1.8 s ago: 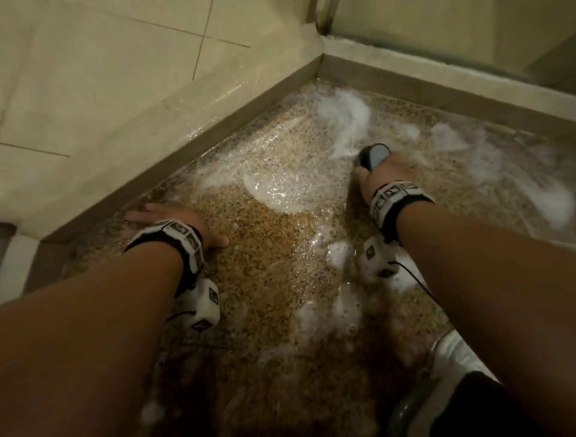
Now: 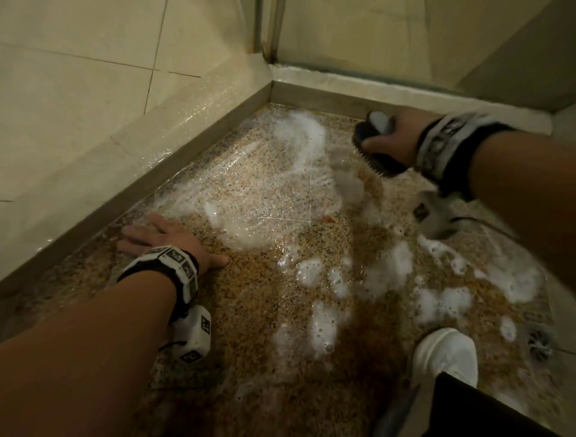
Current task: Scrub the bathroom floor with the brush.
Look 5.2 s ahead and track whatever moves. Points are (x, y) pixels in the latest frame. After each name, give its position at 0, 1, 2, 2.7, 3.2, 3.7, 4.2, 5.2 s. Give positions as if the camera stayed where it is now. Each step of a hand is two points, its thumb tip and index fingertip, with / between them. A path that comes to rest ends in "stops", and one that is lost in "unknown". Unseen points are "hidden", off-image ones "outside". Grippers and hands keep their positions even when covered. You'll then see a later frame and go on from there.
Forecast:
dark blue and grey scrub brush: (378, 142) (290, 191) (267, 176) (406, 213) (391, 180) (321, 153) (297, 130) (312, 185)
left hand: (230, 261)/(145, 219) (229, 257)/(144, 216) (229, 257)/(144, 216) (290, 235)/(246, 185) (276, 229)/(219, 180) (268, 231)/(207, 185) (270, 231)/(207, 185) (276, 232)/(204, 184)
right hand: (365, 136)/(397, 138) (285, 204)/(306, 186) (263, 191)/(285, 174) (392, 217)/(420, 213) (379, 183)/(408, 184) (309, 164)/(334, 152) (294, 142)/(309, 135) (309, 198)/(328, 181)

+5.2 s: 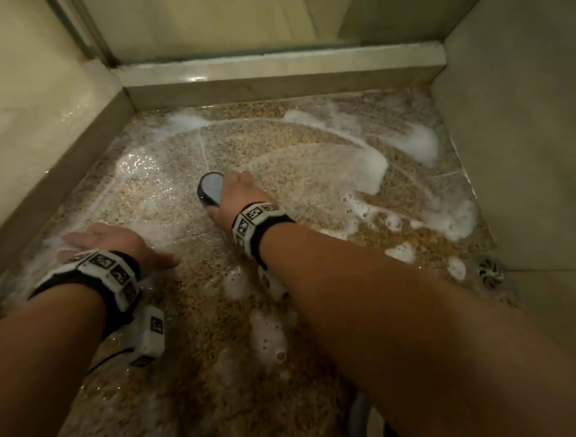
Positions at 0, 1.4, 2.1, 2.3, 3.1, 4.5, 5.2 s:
dark blue and grey scrub brush: (212, 190) (372, 173) (345, 168) (341, 163) (352, 156) (425, 90) (421, 94)
left hand: (186, 255)/(84, 228) (235, 237)/(161, 192) (238, 234)/(162, 189) (232, 237)/(165, 190) (336, 191)/(273, 150) (331, 188)/(279, 137) (334, 187)/(278, 138)
right hand: (212, 206)/(232, 180) (356, 178)/(389, 177) (335, 180)/(360, 169) (333, 173)/(356, 163) (351, 168)/(363, 152) (417, 98)/(441, 88) (421, 103)/(442, 86)

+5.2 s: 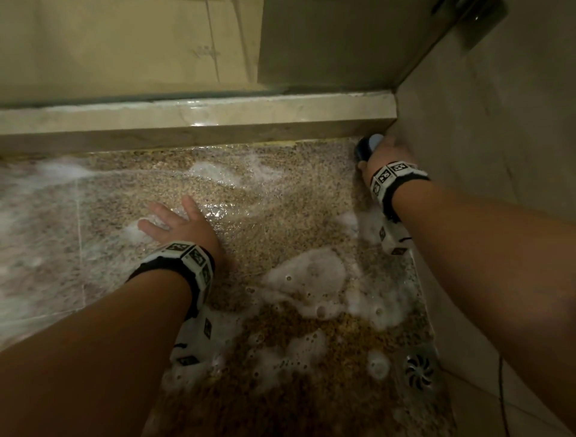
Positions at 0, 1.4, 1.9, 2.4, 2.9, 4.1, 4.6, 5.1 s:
dark blue and grey scrub brush: (371, 148) (354, 223) (402, 248) (358, 245) (335, 231) (378, 162) (334, 259) (293, 266)
right hand: (368, 158)/(396, 140) (340, 233)/(376, 220) (395, 255)/(416, 247) (346, 256)/(377, 240) (324, 243)/(351, 222) (371, 174)/(395, 148) (327, 274)/(348, 237) (287, 280)/(306, 241)

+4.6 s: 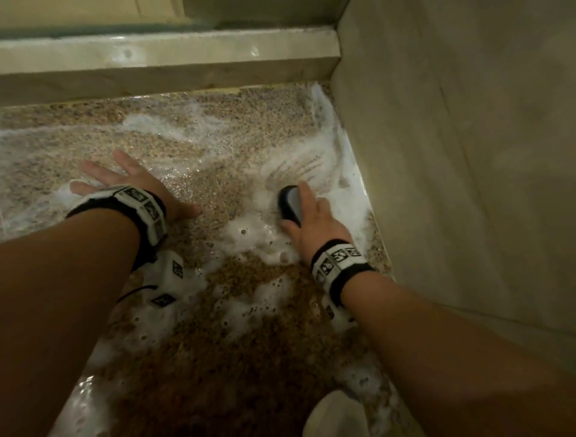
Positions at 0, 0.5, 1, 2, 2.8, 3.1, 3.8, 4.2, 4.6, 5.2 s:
dark blue and grey scrub brush: (292, 205) (249, 213) (217, 193) (68, 277) (178, 270) (341, 248) (311, 220) (367, 252) (182, 264) (135, 267)
left hand: (203, 210)/(112, 152) (198, 210)/(112, 151) (114, 222)/(51, 200) (22, 353)/outside (149, 248)/(75, 268) (162, 254)/(76, 273) (166, 254)/(77, 279) (155, 255)/(72, 275) (138, 251)/(71, 272) (32, 271)/outside
right hand: (286, 220)/(303, 181) (244, 228)/(260, 187) (214, 210)/(232, 168) (76, 296)/(61, 246) (176, 285)/(189, 237) (335, 256)/(363, 230) (311, 232)/(327, 197) (360, 261)/(387, 237) (182, 283)/(186, 234) (141, 286)/(133, 239)

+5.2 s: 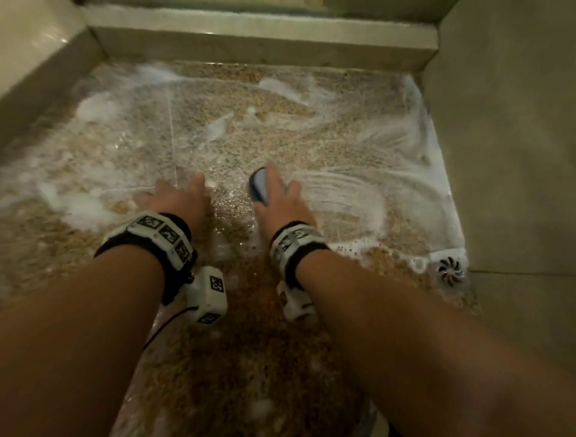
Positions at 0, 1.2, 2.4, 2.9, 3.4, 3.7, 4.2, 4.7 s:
dark blue and grey scrub brush: (262, 187) (81, 205) (275, 246) (428, 246) (415, 235) (391, 206) (70, 304) (42, 327)
left hand: (202, 169)/(163, 183) outside (156, 223)/(119, 243) (207, 213)/(163, 220) (204, 211)/(162, 218) (170, 215)/(128, 223) (5, 284)/outside (1, 366)/outside
right hand: (263, 203)/(266, 164) (101, 216)/(67, 183) (272, 262)/(285, 221) (418, 253)/(455, 234) (406, 243)/(435, 221) (384, 221)/(406, 198) (77, 320)/(39, 291) (75, 328)/(3, 311)

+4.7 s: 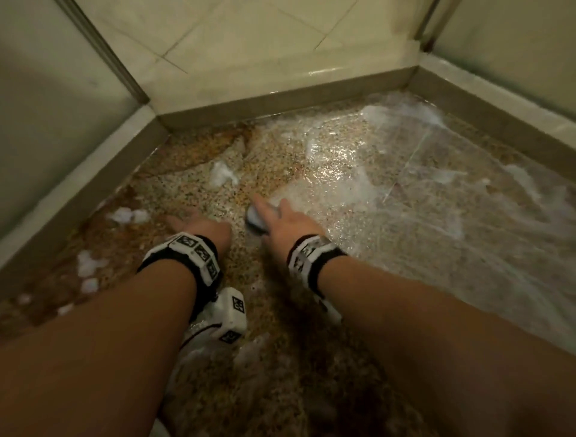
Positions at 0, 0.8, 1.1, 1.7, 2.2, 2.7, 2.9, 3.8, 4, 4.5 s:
dark blue and grey scrub brush: (259, 218) (237, 211) (260, 211) (270, 152) (332, 123) (210, 157) (271, 129) (240, 126) (317, 111) (294, 115)
left hand: (223, 222)/(190, 208) (206, 212)/(203, 204) (223, 208)/(195, 179) (215, 195)/(194, 171) (189, 199)/(183, 174) (196, 212)/(183, 175) (196, 213)/(185, 176) (198, 214)/(187, 177) (196, 212)/(187, 177) (188, 203)/(181, 173)
right hand: (269, 234)/(255, 193) (249, 223)/(235, 186) (263, 229)/(261, 188) (269, 168)/(276, 129) (326, 137)/(344, 101) (214, 173)/(207, 133) (268, 144)/(277, 106) (241, 140)/(253, 121) (311, 124)/(330, 113) (283, 127)/(306, 120)

